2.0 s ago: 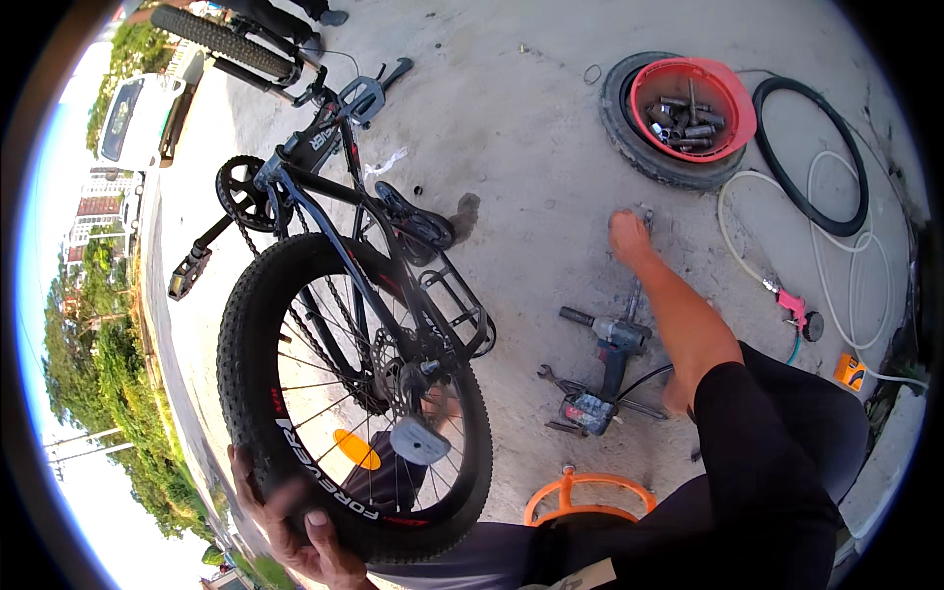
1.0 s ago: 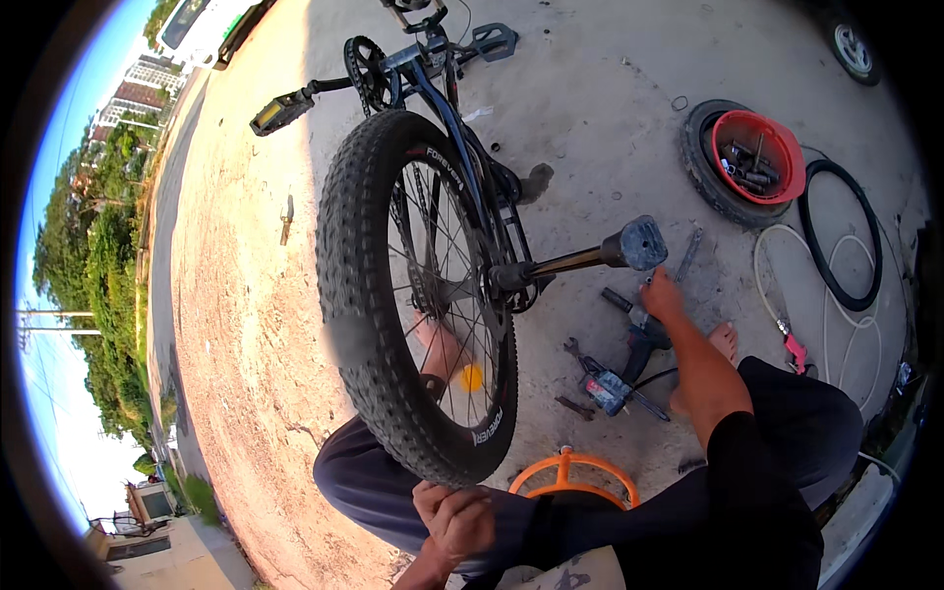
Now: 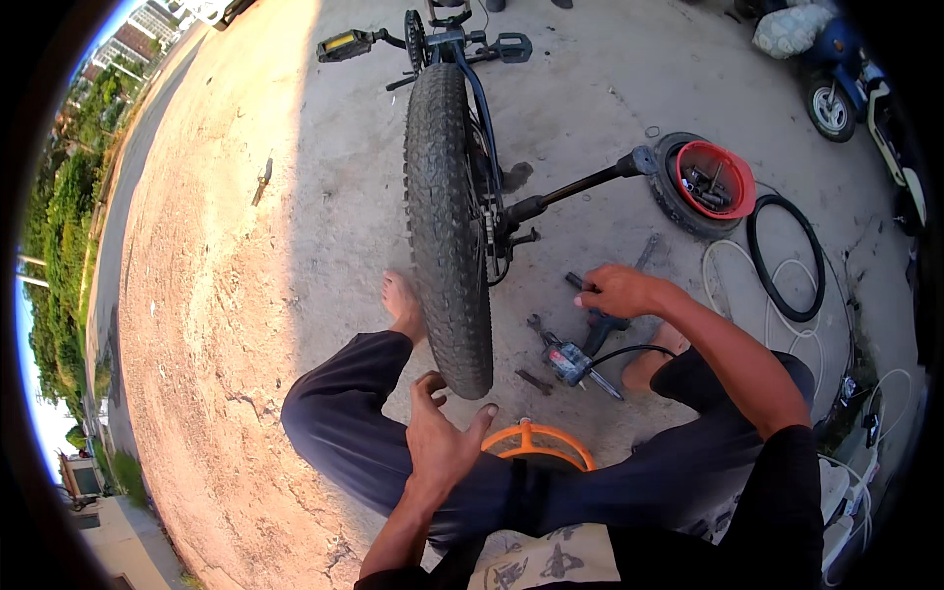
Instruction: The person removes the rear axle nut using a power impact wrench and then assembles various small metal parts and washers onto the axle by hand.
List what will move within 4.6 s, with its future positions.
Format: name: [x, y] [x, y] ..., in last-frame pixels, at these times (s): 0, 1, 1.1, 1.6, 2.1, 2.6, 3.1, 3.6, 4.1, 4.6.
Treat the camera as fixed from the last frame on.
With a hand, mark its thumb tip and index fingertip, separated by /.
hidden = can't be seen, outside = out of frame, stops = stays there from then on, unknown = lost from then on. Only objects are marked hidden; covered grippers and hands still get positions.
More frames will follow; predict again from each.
small metal axle nut: hidden hidden hidden hidden [523, 331] [383, 243] [431, 238] [429, 243] [412, 241] hidden
small metal axle nut: hidden hidden hidden hidden [535, 333] [542, 320] [559, 320] [551, 319] [552, 271] [540, 243]
left hand: [491, 410]/[438, 375] [468, 325]/[422, 295] [464, 325]/[420, 296] [465, 327]/[411, 295] [550, 362]/[519, 331] [378, 253]/[384, 232] [426, 239]/[433, 235] [427, 236]/[432, 236] [409, 238]/[415, 239] [394, 244]/[401, 233]
right hand: [580, 305]/[591, 297] [528, 217]/[524, 202] [528, 216]/[523, 205] [533, 219]/[530, 210] [526, 349]/[531, 355] [545, 307]/[513, 316] [548, 315]/[557, 332] [544, 321]/[542, 326] [552, 277]/[551, 277] [541, 248]/[540, 243]

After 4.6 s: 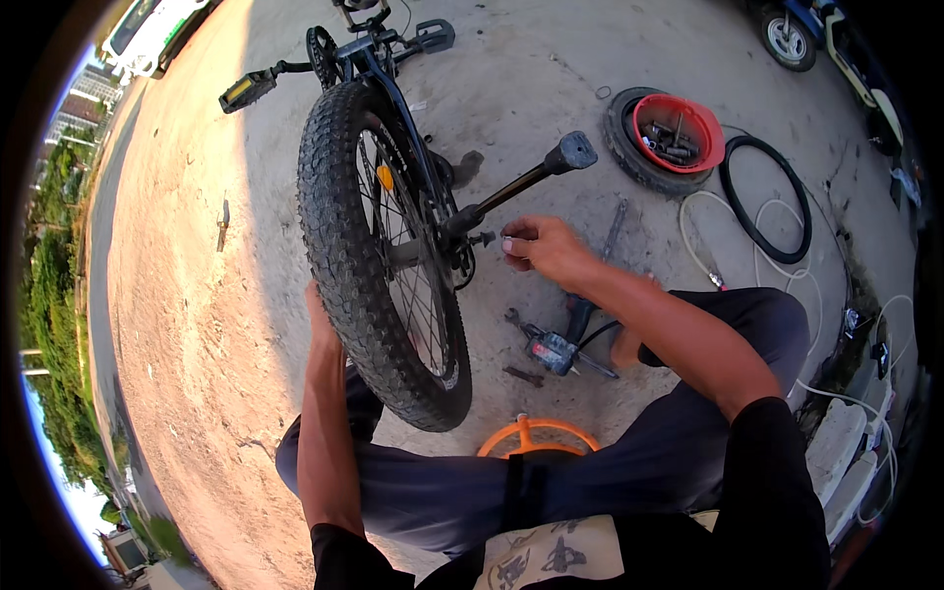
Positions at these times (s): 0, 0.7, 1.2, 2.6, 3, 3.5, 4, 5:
small metal axle nut: [504, 240] [471, 227] [467, 248] hidden hidden hidden hidden hidden
left hand: [355, 273]/[361, 259] [510, 302]/[490, 278] [486, 245]/[479, 234] [449, 249]/[462, 230] [450, 251]/[455, 234] [462, 250]/[463, 237] [456, 252]/[463, 232] [464, 247]/[474, 231]
right hand: [505, 246]/[504, 240] [478, 227]/[474, 216] [474, 251]/[469, 240] [467, 251]/[463, 237] [467, 244]/[463, 235] [469, 245]/[476, 240] [473, 248]/[474, 236] [467, 241]/[466, 234]

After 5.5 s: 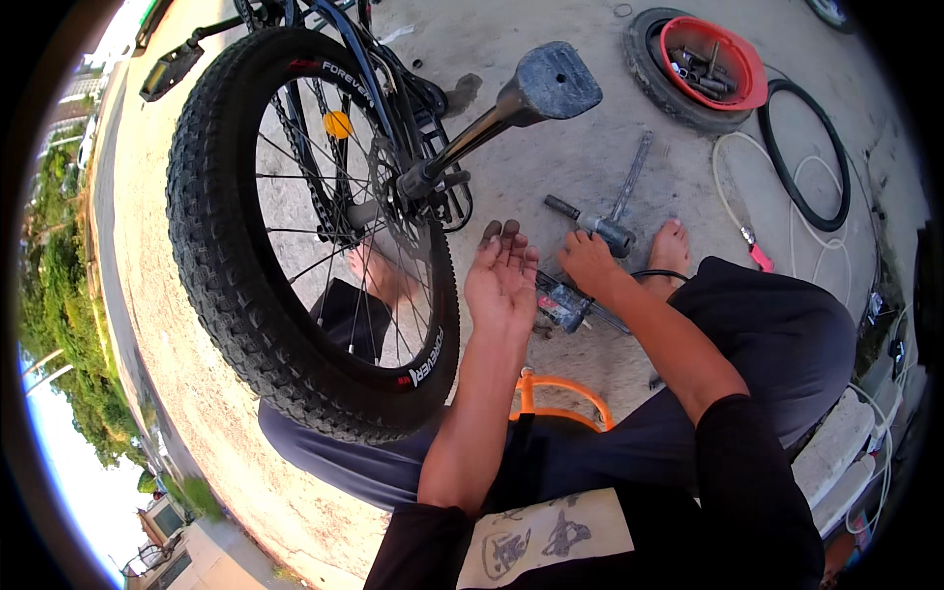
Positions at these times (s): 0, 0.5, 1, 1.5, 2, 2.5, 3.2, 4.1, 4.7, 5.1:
cordless impact wrench: [590, 267] [591, 268] [595, 241] [600, 229] [567, 235] [557, 227] [624, 193] [177, 546] [256, 400] [274, 356]
fat-tire bicycle rear wheel: [314, 236] [314, 236] [314, 236] [314, 236] [314, 236] [314, 236] [314, 236] [314, 236] [313, 292] [296, 313]
left hand: [493, 239]/[501, 225] [238, 485]/[249, 461] [324, 235]/[341, 217] [333, 223]/[336, 209] [338, 225]/[338, 210] [327, 233]/[336, 218] [324, 217]/[317, 197] [203, 440]/[208, 362] [289, 327]/[313, 311] [324, 283]/[324, 279]
right hand: [572, 268]/[565, 260] [597, 258]/[612, 268] [601, 214]/[599, 232] [608, 185]/[592, 184] [569, 200]/[554, 192] [559, 205]/[551, 194] [631, 175]/[612, 151] [232, 504]/[179, 436] [250, 244]/[243, 235] [252, 264]/[253, 251]

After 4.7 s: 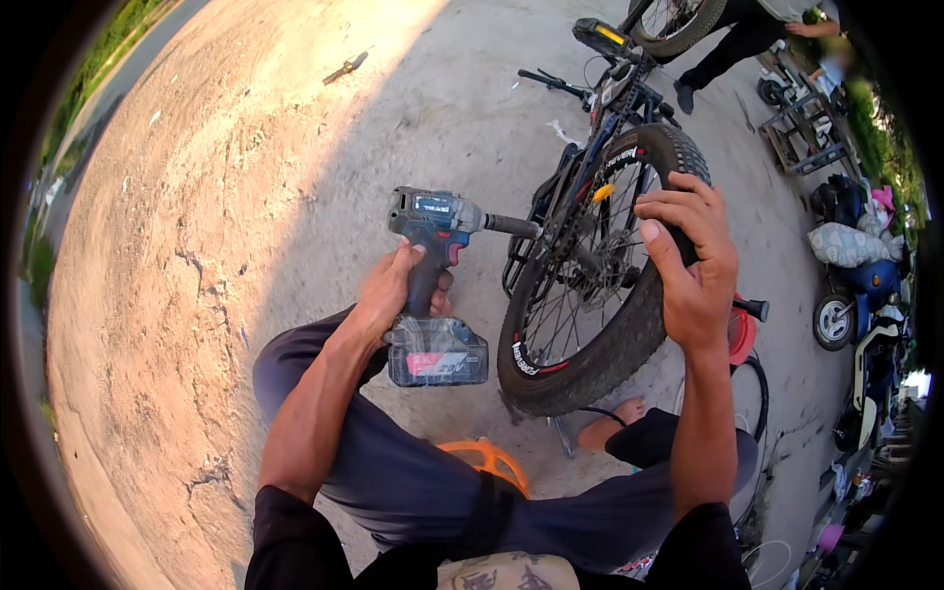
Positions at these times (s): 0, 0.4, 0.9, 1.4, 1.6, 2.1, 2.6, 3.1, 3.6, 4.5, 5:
cordless impact wrench: [431, 277] [431, 259] [435, 249] [435, 249] [434, 251] [401, 251] [405, 293] [686, 472] [716, 396] [616, 369] [631, 364]
fat-tire bicycle rear wheel: [602, 271] [605, 273] [606, 279] [609, 286] [616, 291] [656, 291] [738, 320] [738, 320] [728, 327] [623, 245] [596, 255]
left hand: [419, 248]/[444, 259] [467, 249]/[446, 244] [456, 237]/[438, 237] [466, 240]/[449, 238] [467, 230]/[449, 235] [422, 223]/[411, 236] [361, 227]/[376, 244] [612, 437]/[608, 401] [670, 376]/[721, 336] [656, 254]/[667, 168] [581, 357]/[553, 278]
right hand: [652, 226]/[649, 216] [648, 235]/[649, 231] [635, 252]/[642, 250] [631, 258]/[637, 256] [629, 259]/[636, 253] [589, 315]/[611, 261] [562, 450]/[573, 428] [642, 516]/[652, 386] [717, 379]/[709, 363] [615, 350]/[621, 359] [637, 304]/[644, 277]

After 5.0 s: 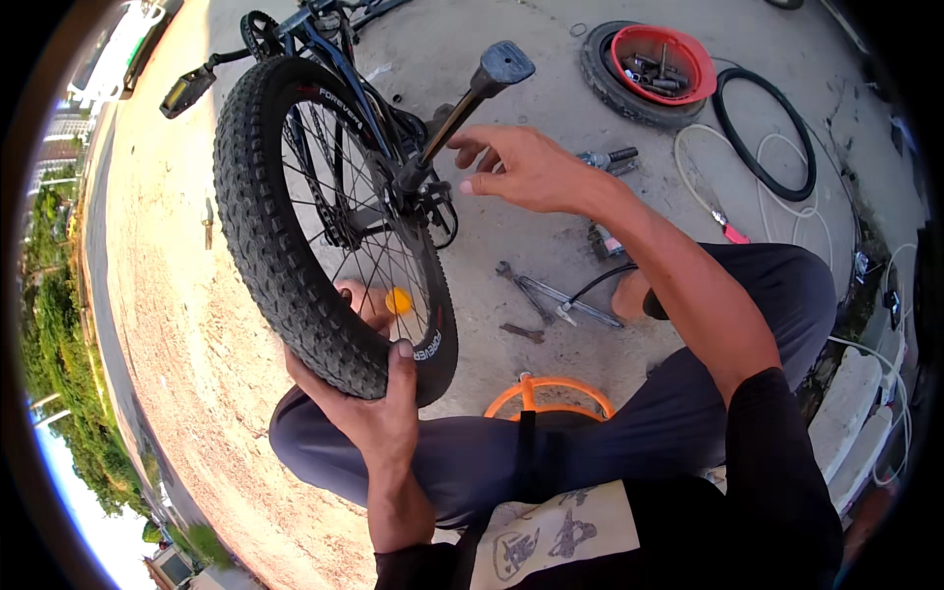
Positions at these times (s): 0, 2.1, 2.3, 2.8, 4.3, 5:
left hand: [398, 336]/[307, 312] [512, 383]/[504, 375] [524, 334]/[515, 325] [546, 300]/[543, 291] [532, 239]/[529, 229] [529, 242]/[527, 233]
right hand: [469, 184]/[459, 146] [655, 261]/[661, 253] [658, 273]/[666, 266] [686, 278]/[693, 282] [638, 95]/[621, 64] [647, 97]/[632, 72]

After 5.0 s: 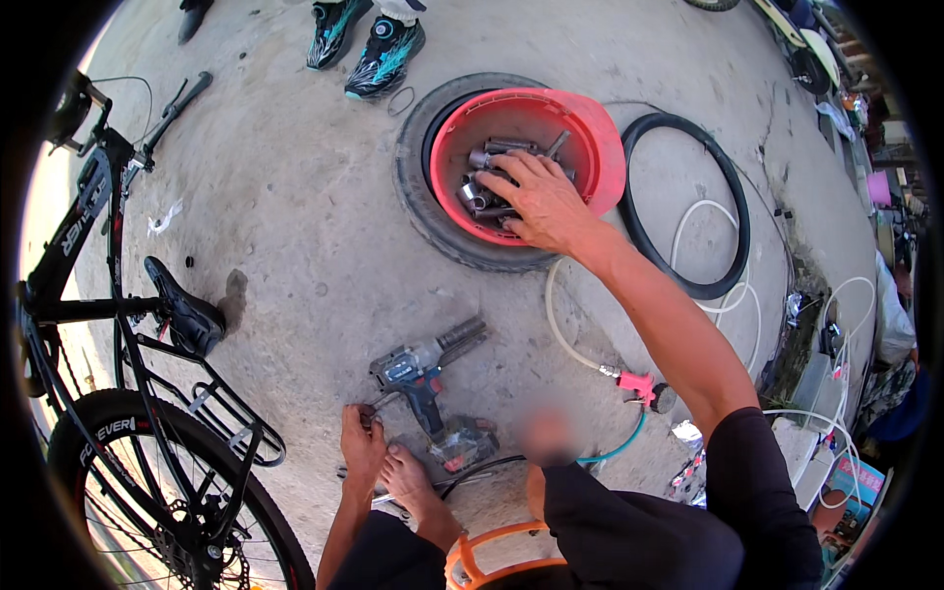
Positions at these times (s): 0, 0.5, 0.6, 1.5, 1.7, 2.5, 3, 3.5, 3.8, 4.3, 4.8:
long dark metal socket: hidden hidden hidden hidden hidden hidden [574, 173] [541, 129] stops
right hand: [516, 210]/[491, 175] [526, 173]/[527, 152] [537, 174]/[539, 157] [524, 225]/[512, 209] [524, 196]/[520, 177] [501, 227]/[494, 211] [568, 180]/[557, 161] [563, 161]/[555, 117] [566, 188]/[553, 168] [519, 151]/[525, 167] [544, 209]/[553, 199]

